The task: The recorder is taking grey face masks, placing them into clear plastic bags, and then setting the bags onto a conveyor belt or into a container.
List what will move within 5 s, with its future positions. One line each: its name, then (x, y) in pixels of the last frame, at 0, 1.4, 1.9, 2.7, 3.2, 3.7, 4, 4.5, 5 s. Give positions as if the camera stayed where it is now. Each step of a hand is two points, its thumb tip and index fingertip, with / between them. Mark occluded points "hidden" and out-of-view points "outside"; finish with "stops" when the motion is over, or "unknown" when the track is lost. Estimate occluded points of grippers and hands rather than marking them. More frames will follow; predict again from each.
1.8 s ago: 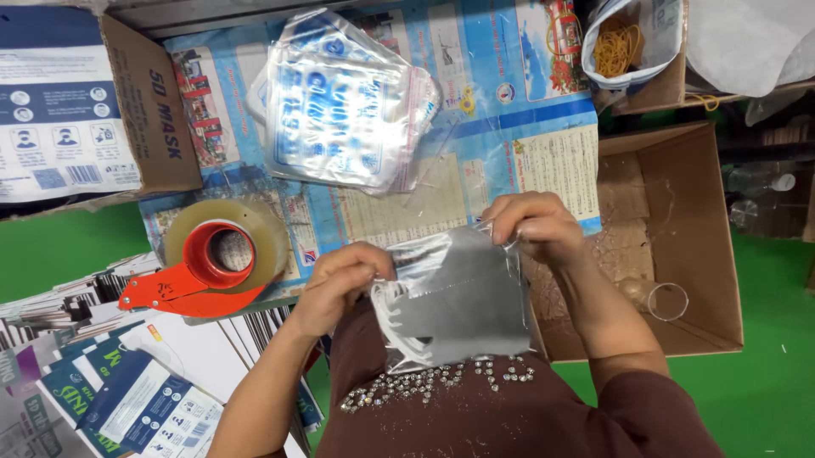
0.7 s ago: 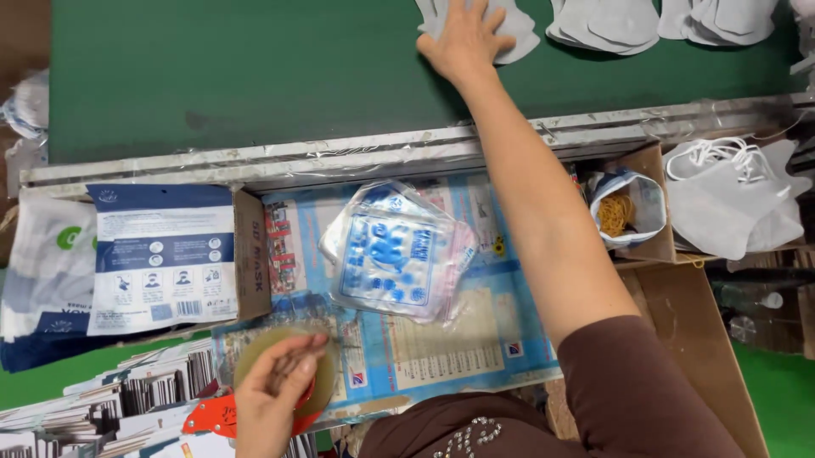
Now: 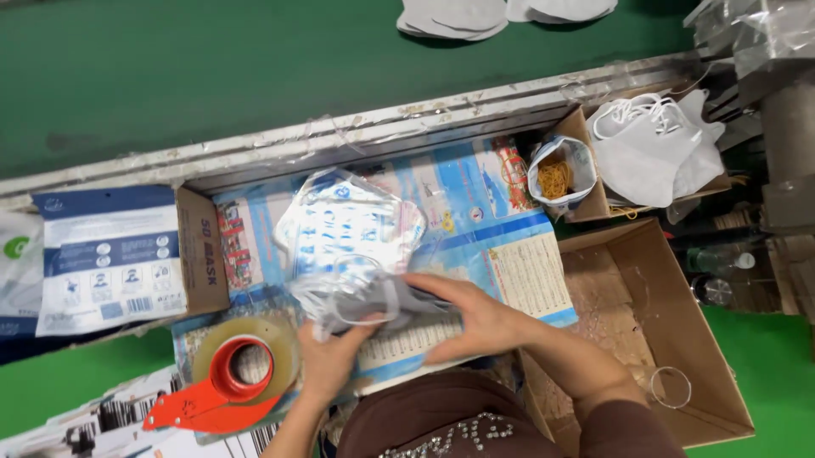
stack of grey face masks: (379, 303) (430, 325) (423, 348) (437, 373) (434, 307) (435, 301) (437, 355) (449, 370) (430, 224)
left hand: (374, 320)/(364, 301) (366, 328)/(413, 337) (417, 361)/(415, 325) (421, 359)/(427, 335) (410, 345)/(409, 320) (415, 361)/(419, 337) (418, 361)/(418, 328) (416, 365)/(428, 348) (374, 240)/(369, 234)
right hand: (430, 351)/(404, 280) (440, 354)/(438, 313) (427, 349)/(425, 317) (437, 345)/(427, 315) (440, 344)/(435, 305) (439, 354)/(432, 325) (435, 346)/(432, 312) (442, 357)/(418, 319) (418, 255)/(417, 246)

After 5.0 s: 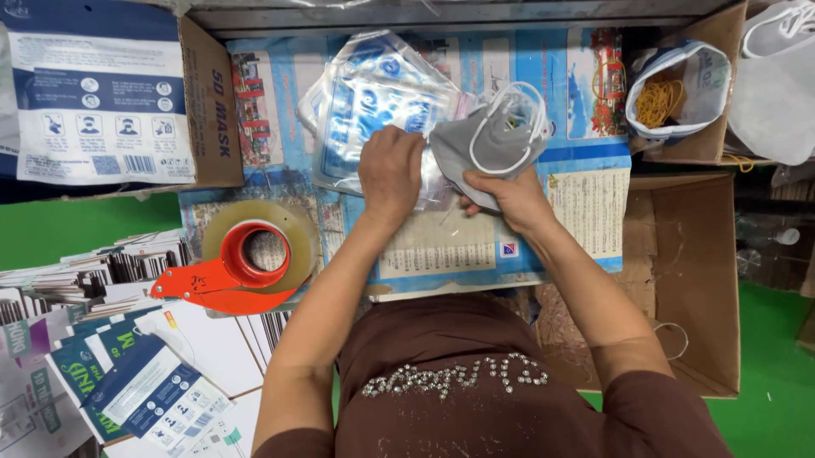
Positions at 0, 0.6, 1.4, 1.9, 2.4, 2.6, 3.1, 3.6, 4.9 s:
stack of grey face masks: (490, 142) (486, 216) (452, 272) (437, 281) (454, 293) (454, 274) (505, 302) (486, 331) hidden
clear printed plastic bag: (382, 140) (385, 188) (451, 265) (436, 265) (452, 280) (454, 259) (501, 279) (486, 328) hidden
left hand: (425, 149)/(421, 141) (422, 246)/(413, 226) (458, 280)/(444, 262) (432, 263)/(429, 229) (446, 271)/(433, 209) (433, 259)/(433, 212) (475, 267)/(490, 235) (414, 298)/(429, 305) (264, 188)/(252, 146)
right hand: (469, 176)/(468, 166) (454, 247)/(462, 214) (468, 264)/(463, 251) (483, 260)/(484, 245) (451, 216)/(453, 199) (789, 232)/(784, 226) (571, 286)/(564, 251) (555, 276)/(540, 282) outside

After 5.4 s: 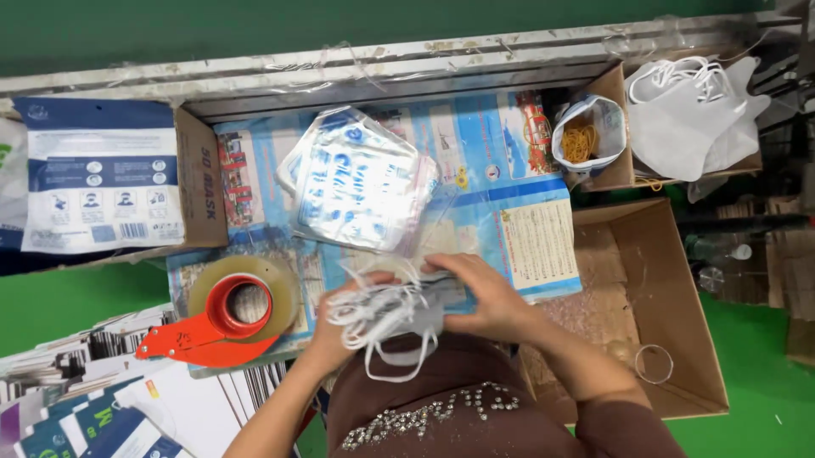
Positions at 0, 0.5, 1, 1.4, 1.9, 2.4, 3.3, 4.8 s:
stack of grey face masks: (395, 312) (584, 238) (513, 266) (463, 305) (471, 260) (466, 319) (454, 229) (418, 311)
clear printed plastic bag: (360, 195) (360, 195) (360, 195) (360, 195) (360, 195) (360, 195) (344, 209) (421, 287)
left hand: (388, 308)/(389, 285) (360, 324)/(357, 277) (488, 309)/(481, 261) (455, 316)/(456, 262) (450, 311)/(459, 288) (442, 317)/(458, 297) (373, 240)/(375, 234) (410, 303)/(409, 283)
right hand: (437, 334)/(425, 264) (568, 271)/(589, 266) (504, 317)/(514, 267) (463, 302)/(464, 260) (478, 312)/(481, 254) (458, 297)/(452, 258) (442, 250)/(440, 225) (429, 291)/(422, 276)

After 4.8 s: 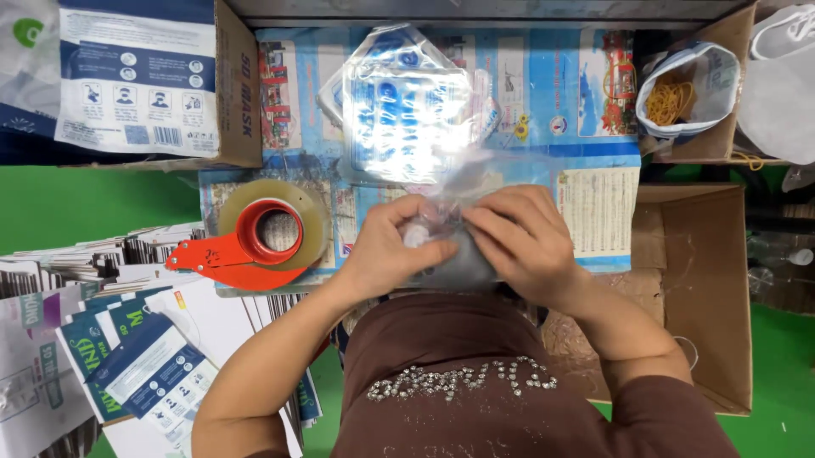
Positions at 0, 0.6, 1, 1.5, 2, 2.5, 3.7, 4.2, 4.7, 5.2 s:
stack of grey face masks: (456, 252) (466, 279) (474, 249) (494, 315) (470, 271) hidden hidden hidden hidden hidden
clear printed plastic bag: (461, 229) (462, 259) (471, 229) (492, 312) (468, 267) hidden hidden hidden hidden hidden
stack of grey face masks: hidden hidden hidden hidden hidden outside (514, 249) (438, 273) (455, 279) (530, 145)
left hand: (447, 243)/(449, 223) (455, 250)/(438, 174) (442, 230)/(452, 194) (442, 257)/(465, 237) (406, 261)/(397, 252) (146, 65)/(118, 28) (330, 257)/(412, 207) (437, 272)/(439, 231) (448, 282)/(463, 251) (425, 158)/(418, 125)
right hand: (474, 231)/(473, 212) (453, 196)/(449, 171) (685, 309)/(687, 303) (534, 256)/(525, 244) (521, 223)/(523, 201) outside (456, 274)/(464, 233) (453, 266)/(456, 227) (455, 266)/(457, 224) (482, 187)/(485, 143)

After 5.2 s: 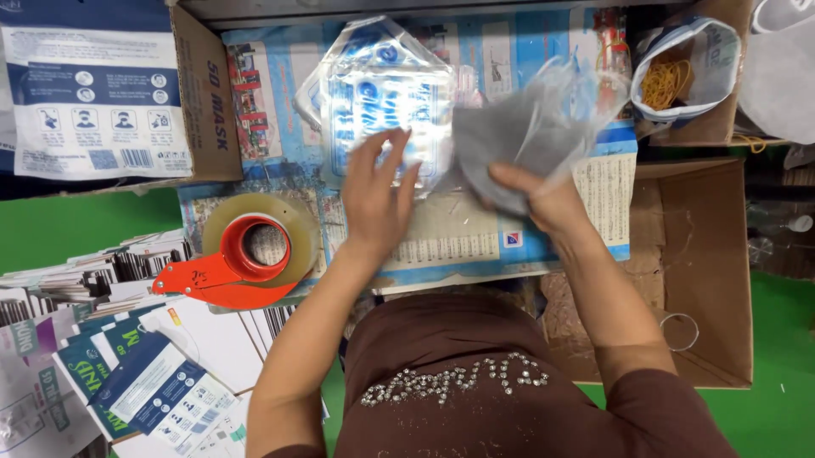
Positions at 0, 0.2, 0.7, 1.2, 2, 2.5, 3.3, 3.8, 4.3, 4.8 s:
stack of grey face masks: (528, 142) (498, 130) (511, 115) (488, 130) (472, 271) (452, 247) (458, 292) (469, 272) (508, 309) (488, 313)
clear printed plastic bag: (391, 123) (385, 123) (377, 111) (368, 114) (455, 246) (459, 235) (454, 275) (466, 252) (507, 284) (487, 311)
left hand: (417, 165)/(407, 132) (432, 135)/(427, 122) (404, 135)/(404, 134) (404, 108)/(398, 102) (498, 283)/(499, 248) (458, 240)/(449, 212) (453, 267)/(438, 189) (443, 254)/(455, 212) (464, 262)/(492, 239) (407, 276)/(422, 281)
right hand: (479, 190)/(480, 142) (477, 157)/(488, 123) (484, 151)/(501, 113) (474, 163)/(487, 128) (458, 272)/(449, 232) (503, 214)/(502, 199) (453, 209)/(447, 186) outside (555, 267)/(546, 228) (560, 268)/(553, 270)

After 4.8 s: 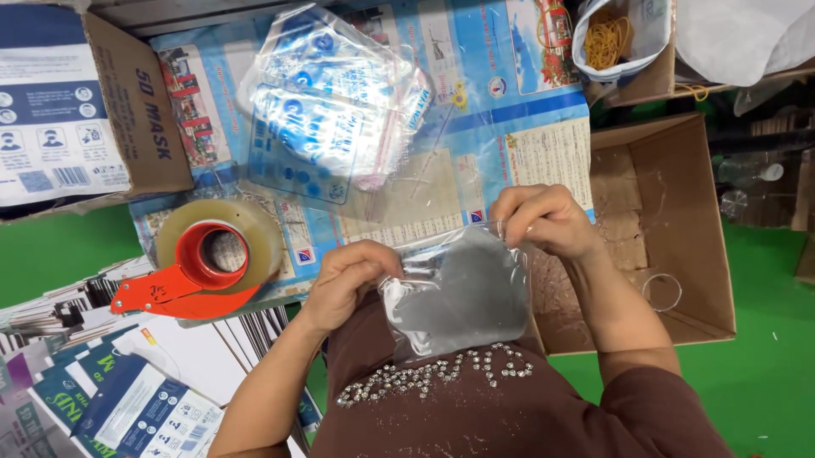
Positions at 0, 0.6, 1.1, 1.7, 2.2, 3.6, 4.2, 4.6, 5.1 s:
stack of grey face masks: (458, 293) (293, 143) hidden hidden hidden hidden hidden hidden hidden
clear printed plastic bag: (456, 290) (285, 141) hidden hidden hidden hidden hidden hidden hidden
stack of grey face masks: hidden hidden outside (289, 157) (398, 226) (431, 245) (450, 282) (464, 126) (424, 134)
clear printed plastic bag: hidden hidden (329, 113) (329, 113) (329, 113) (329, 113) (329, 113) (322, 137) (311, 104)
left hand: (376, 267)/(392, 270) (205, 172)/(186, 164) (130, 182)/(126, 149) (298, 178)/(279, 152) (398, 257)/(373, 195) (429, 258)/(434, 221) (433, 272)/(455, 242) (359, 159)/(345, 137) (313, 101)/(309, 100)
right hand: (521, 238)/(515, 241) (505, 76)/(514, 47) outside (329, 157)/(310, 113) (421, 254)/(420, 225) (449, 245)/(445, 215) (443, 248)/(432, 197) (432, 161)/(432, 133) (413, 159)/(422, 116)

